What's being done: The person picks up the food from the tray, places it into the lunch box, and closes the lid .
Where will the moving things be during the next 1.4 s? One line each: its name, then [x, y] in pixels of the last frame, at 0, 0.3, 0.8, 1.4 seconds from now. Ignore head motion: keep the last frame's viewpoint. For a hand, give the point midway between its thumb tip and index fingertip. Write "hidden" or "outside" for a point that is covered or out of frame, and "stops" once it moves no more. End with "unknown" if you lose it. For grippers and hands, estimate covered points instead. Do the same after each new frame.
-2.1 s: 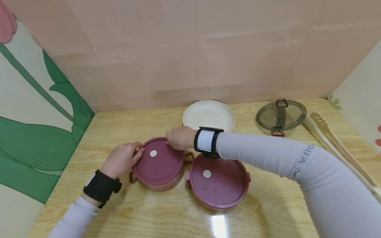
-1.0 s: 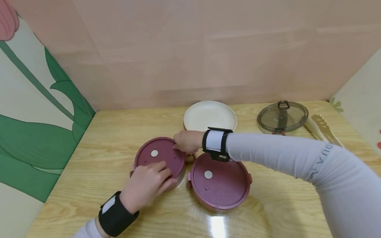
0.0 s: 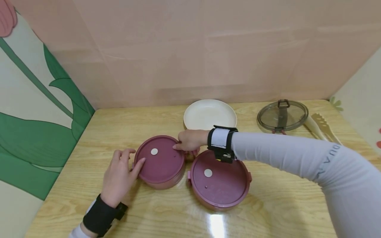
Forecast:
left hand: [150, 156] [150, 164] [149, 164] [145, 160]

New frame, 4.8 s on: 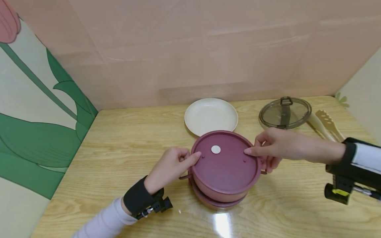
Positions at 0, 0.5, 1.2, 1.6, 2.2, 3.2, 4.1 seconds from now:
left hand: [202, 161] [202, 165] [202, 166] [202, 164] [192, 150] [195, 155] [200, 158]
right hand: [262, 156] [262, 160] [260, 161] [260, 159] [265, 146] [261, 156] [258, 157]

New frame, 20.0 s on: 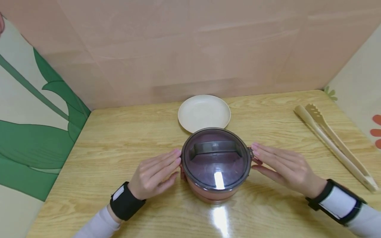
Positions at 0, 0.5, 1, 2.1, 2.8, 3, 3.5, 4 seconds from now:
left hand: [188, 165] [183, 136] [192, 139] [194, 130] [205, 132] stops
right hand: [266, 161] [264, 134] [256, 136] [249, 128] [240, 130] stops

